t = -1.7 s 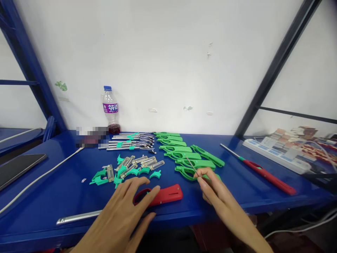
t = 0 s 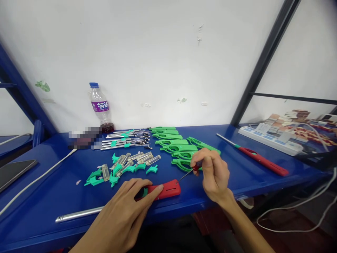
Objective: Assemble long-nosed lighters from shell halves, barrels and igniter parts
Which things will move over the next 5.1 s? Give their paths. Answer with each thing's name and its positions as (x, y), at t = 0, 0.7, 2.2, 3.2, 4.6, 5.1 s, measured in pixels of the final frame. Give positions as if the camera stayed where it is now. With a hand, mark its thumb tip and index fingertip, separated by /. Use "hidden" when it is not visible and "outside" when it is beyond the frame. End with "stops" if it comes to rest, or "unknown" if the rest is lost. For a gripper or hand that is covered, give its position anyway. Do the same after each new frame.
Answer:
small red-handled screwdriver: (195, 168) (182, 160) (182, 164) (186, 166) (186, 169) (185, 164)
right hand: (206, 159)/(193, 163) (175, 160)/(172, 152) (177, 163)/(180, 153) (185, 162)/(187, 154) (188, 162)/(187, 155) (193, 156)/(187, 152)

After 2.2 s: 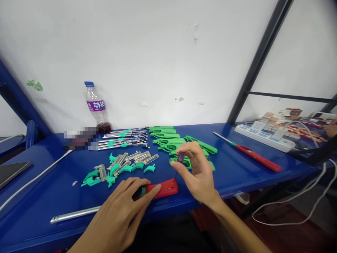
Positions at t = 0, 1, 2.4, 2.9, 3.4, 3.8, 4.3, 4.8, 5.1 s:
red long-nosed lighter: (150, 189) (150, 188) (151, 189) (150, 188) (150, 189) (157, 193) (154, 186) (151, 188) (152, 188)
left hand: (141, 198)/(163, 185) (141, 199)/(162, 185) (139, 199)/(162, 187) (137, 199)/(163, 186) (126, 204)/(162, 187) (131, 201)/(160, 182) (140, 193)/(155, 177) (146, 192)/(150, 184) (146, 190)/(151, 185)
right hand: (174, 162)/(177, 152) (181, 160)/(184, 153) (185, 160)/(183, 154) (189, 154)/(183, 150) (183, 159)/(179, 152) (186, 152)/(177, 152) (179, 155)/(170, 155) (179, 148)/(170, 144) (178, 149)/(172, 148)

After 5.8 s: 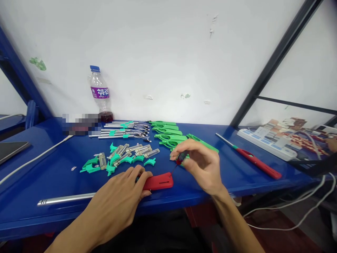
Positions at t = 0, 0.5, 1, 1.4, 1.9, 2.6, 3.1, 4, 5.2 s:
red long-nosed lighter: (152, 183) (151, 183) (152, 183) (152, 183) (152, 182) (153, 183) (153, 183) (153, 182) (144, 184)
small red-handled screwdriver: (179, 162) (179, 170) (184, 162) (184, 159) (184, 159) (182, 164) (182, 160) (181, 161) (178, 193)
left hand: (143, 187)/(150, 178) (141, 186)/(151, 177) (142, 186)/(151, 175) (143, 186)/(151, 176) (143, 186)/(152, 175) (142, 187)/(152, 175) (142, 187)/(152, 175) (143, 185)/(153, 176) (135, 181)/(138, 182)
right hand: (182, 157)/(174, 151) (188, 176)/(179, 175) (187, 157)/(177, 155) (186, 150)/(178, 147) (189, 155)/(181, 148) (182, 162)/(178, 155) (183, 156)/(179, 150) (185, 153)/(175, 148) (181, 198)/(166, 204)

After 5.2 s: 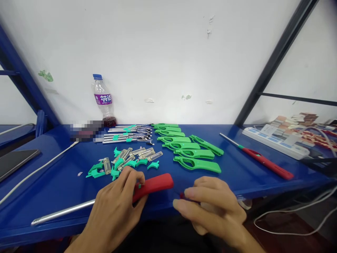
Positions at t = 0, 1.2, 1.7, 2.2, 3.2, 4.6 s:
red long-nosed lighter: (148, 187) (150, 198) (149, 194) (140, 195) (155, 189) (154, 190)
small red-handled screwdriver: (183, 196) (200, 180) (207, 186) (217, 195) (190, 178) (168, 166)
left hand: (140, 184)/(142, 186) (139, 198)/(149, 182) (139, 199)/(147, 184) (143, 197)/(133, 211) (147, 184)/(159, 182) (155, 195)/(159, 184)
right hand: (185, 202)/(171, 208) (171, 191)/(157, 182) (165, 195)/(161, 178) (272, 198)/(221, 177) (209, 173)/(188, 163) (164, 149)/(158, 153)

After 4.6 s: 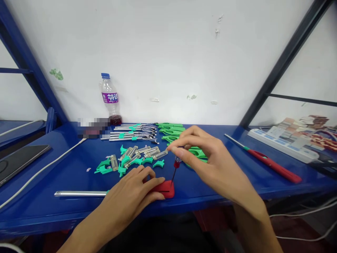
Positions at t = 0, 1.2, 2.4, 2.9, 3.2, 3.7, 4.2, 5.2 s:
red long-nosed lighter: (160, 188) (158, 180) (158, 181) (159, 181) (154, 185) (159, 184) stops
small red-handled screwdriver: (176, 164) (171, 156) (172, 160) (172, 156) (171, 156) (170, 159) (174, 160) (173, 163)
left hand: (161, 193)/(164, 182) (162, 184)/(157, 182) (161, 183)/(160, 180) (162, 184)/(160, 179) (161, 191)/(159, 176) (162, 189)/(154, 180) (160, 190)/(156, 179) (161, 188)/(158, 183)
right hand: (172, 148)/(167, 152) (170, 141)/(166, 144) (168, 149)/(169, 147) (168, 145)/(167, 143) (170, 144)/(164, 146) (163, 147)/(160, 148) (173, 145)/(167, 146) (179, 151)/(170, 147)

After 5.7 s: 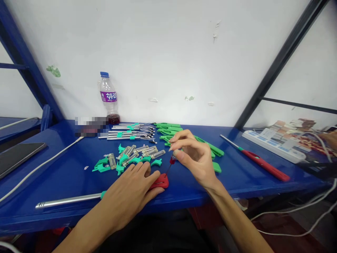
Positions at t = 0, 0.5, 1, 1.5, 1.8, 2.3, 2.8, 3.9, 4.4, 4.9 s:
red long-nosed lighter: (157, 183) (157, 183) (157, 183) (157, 184) (157, 181) (142, 178) (146, 181) (145, 184) (156, 183) (155, 183)
small red-handled screwdriver: (172, 161) (171, 156) (172, 158) (160, 163) (209, 139) (181, 181) (181, 181) (181, 181) (209, 170) (179, 156)
left hand: (161, 187)/(157, 182) (161, 188)/(155, 183) (162, 187)/(155, 182) (161, 188)/(157, 176) (164, 187)/(157, 180) (143, 175)/(153, 175) (141, 177)/(147, 173) (154, 188)/(162, 172) (142, 186)/(161, 177) (145, 185)/(157, 181)
right hand: (173, 153)/(169, 151) (173, 147)/(166, 137) (172, 149)/(166, 143) (158, 154)/(147, 149) (215, 128)/(212, 115) (163, 197)/(156, 173) (174, 182)/(160, 175) (164, 176)/(170, 187) (217, 140)/(223, 175) (177, 132)/(189, 161)

